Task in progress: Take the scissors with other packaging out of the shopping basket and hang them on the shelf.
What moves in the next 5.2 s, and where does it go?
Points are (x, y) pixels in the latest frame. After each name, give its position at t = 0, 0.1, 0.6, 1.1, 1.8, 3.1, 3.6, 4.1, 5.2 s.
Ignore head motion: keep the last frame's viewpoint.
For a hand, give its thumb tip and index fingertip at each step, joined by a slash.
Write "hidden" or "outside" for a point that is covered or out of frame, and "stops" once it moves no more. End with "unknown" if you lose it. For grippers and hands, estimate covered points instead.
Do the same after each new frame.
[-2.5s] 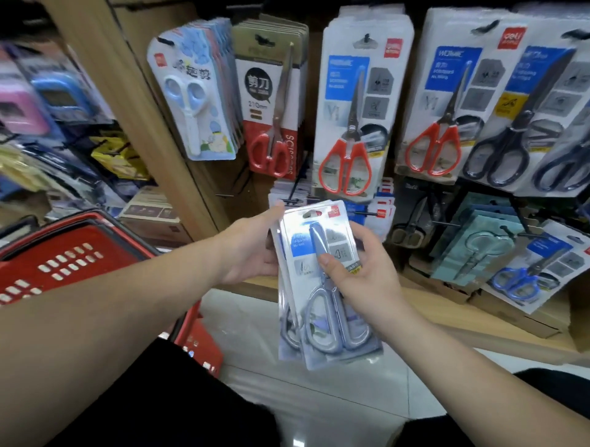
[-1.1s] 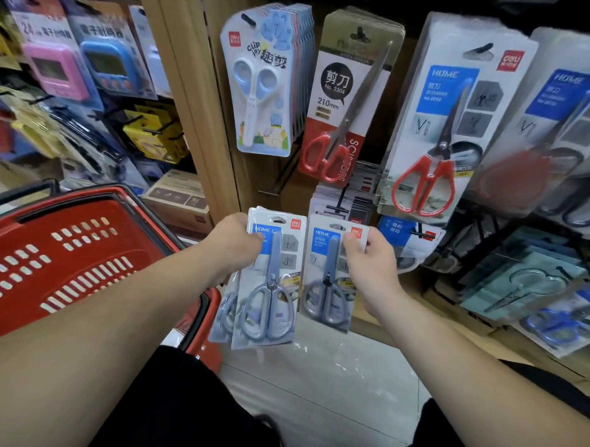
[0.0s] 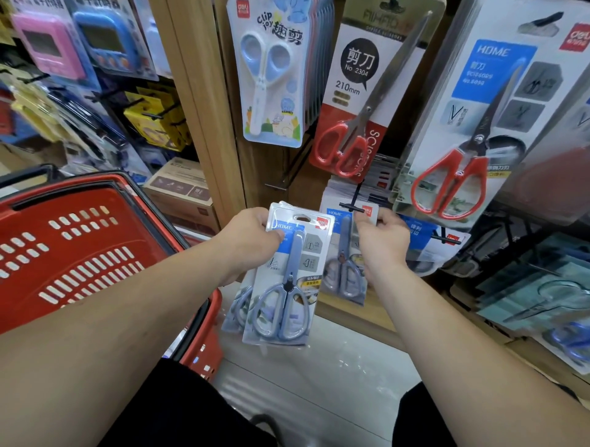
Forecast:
gray scissors pack: (345, 251) (343, 248) (354, 215) (354, 215) hidden hidden hidden hidden hidden
gray scissors pack: (289, 277) (289, 277) (314, 275) (371, 298) (383, 297) (337, 252) (341, 240) stops
gray scissors pack: (242, 300) (240, 299) (270, 292) (333, 294) (338, 255) hidden hidden hidden hidden
left hand: (283, 224)/(288, 219) (283, 225)/(287, 220) (307, 230)/(304, 231) (339, 271)/(343, 257) (335, 221)/(333, 218) (328, 220)/(325, 230) (337, 222)/(319, 235) (332, 219)/(322, 237) (212, 277)/(219, 275)
right hand: (359, 213)/(358, 211) (360, 211)/(359, 214) (366, 225)/(355, 231) (387, 248)/(399, 245) (403, 252)/(411, 250) (367, 223)/(362, 245) (363, 229)/(347, 259) (365, 227)/(344, 258) (315, 263)/(319, 278)

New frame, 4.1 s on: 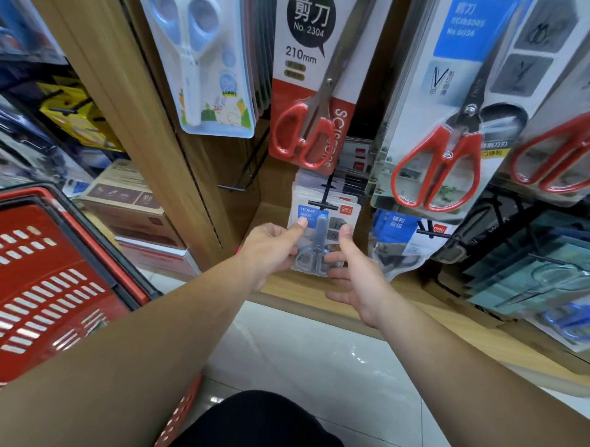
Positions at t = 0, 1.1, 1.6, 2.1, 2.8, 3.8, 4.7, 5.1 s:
lavender scissors pack: hidden hidden hidden hidden hidden hidden (136, 434) (149, 427)
left hand: (304, 217)/(295, 238) (155, 311)/(163, 307) outside (66, 434)/(73, 422) (121, 399)/(114, 382) (65, 425)/(46, 392) (92, 419)/(98, 422) (130, 416)/(123, 411)
right hand: (342, 224)/(322, 259) (278, 286)/(287, 300) (37, 422)/(51, 422) outside/(102, 421) (79, 410)/(94, 407) outside/(97, 344) (101, 387)/(132, 348) (107, 390)/(138, 352)

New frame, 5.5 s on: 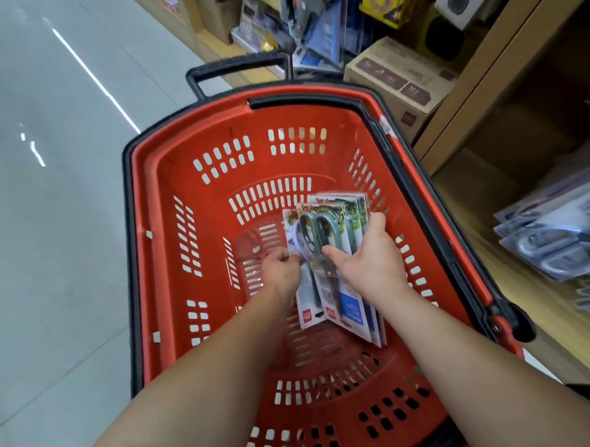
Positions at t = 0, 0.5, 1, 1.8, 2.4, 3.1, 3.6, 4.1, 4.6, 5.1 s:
lavender scissors pack: (304, 272) (275, 171) hidden outside outside outside outside outside outside outside
green kitchen scissors pack: (334, 269) hidden hidden hidden outside outside outside outside outside hidden
left hand: (296, 254)/(302, 261) (272, 154)/(263, 133) unknown
right hand: (325, 245)/(360, 229) (361, 147)/(451, 111) unknown

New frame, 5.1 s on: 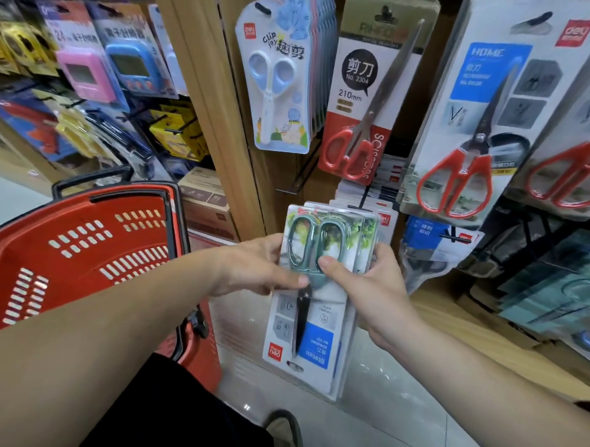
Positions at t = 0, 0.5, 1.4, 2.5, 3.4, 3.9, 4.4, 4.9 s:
green kitchen scissors pack: (312, 295) (310, 318) (389, 313) (364, 340) (334, 308) (349, 296) (340, 306) (338, 302)
green kitchen scissors pack: hidden hidden hidden (293, 293) (295, 261) (281, 279) (291, 253) (289, 232)
left hand: (308, 280)/(310, 250) (323, 293)/(319, 264) (326, 332)/(334, 292) (354, 236)/(340, 239) (297, 239)/(292, 241) (276, 238)/(279, 236) (284, 204)/(286, 205) (275, 193)/(278, 194)
right hand: (320, 263)/(347, 244) (343, 302)/(351, 265) (454, 305)/(464, 252) (353, 288)/(357, 262) (362, 245)/(360, 242) (359, 250)/(363, 240) (345, 256)/(350, 246) (342, 254)/(346, 243)

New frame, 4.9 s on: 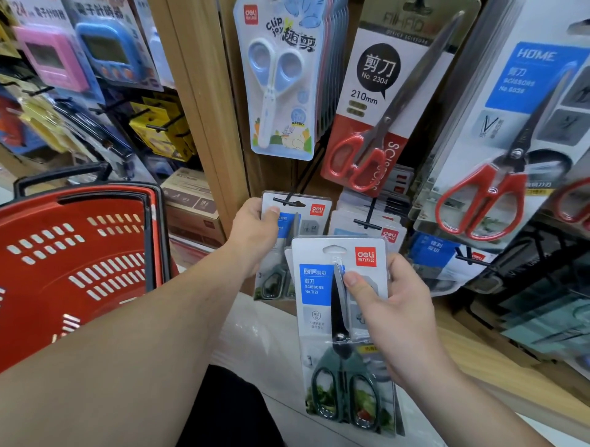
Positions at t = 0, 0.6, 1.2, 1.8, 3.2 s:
green kitchen scissors pack: (345, 332) (345, 323) (339, 297) (334, 322) (295, 251)
green kitchen scissors pack: (286, 244) (298, 209) (297, 201) hidden hidden
green kitchen scissors pack: hidden hidden (286, 289) (282, 247) (299, 190)
left hand: (271, 200)/(274, 202) (291, 218)/(289, 231) (286, 226)/(291, 236) (258, 204)/(265, 205) (268, 206)/(268, 210)
right hand: (350, 276)/(355, 263) (351, 263)/(368, 231) (352, 244)/(372, 211) (334, 265)/(356, 216) (309, 244)/(309, 233)

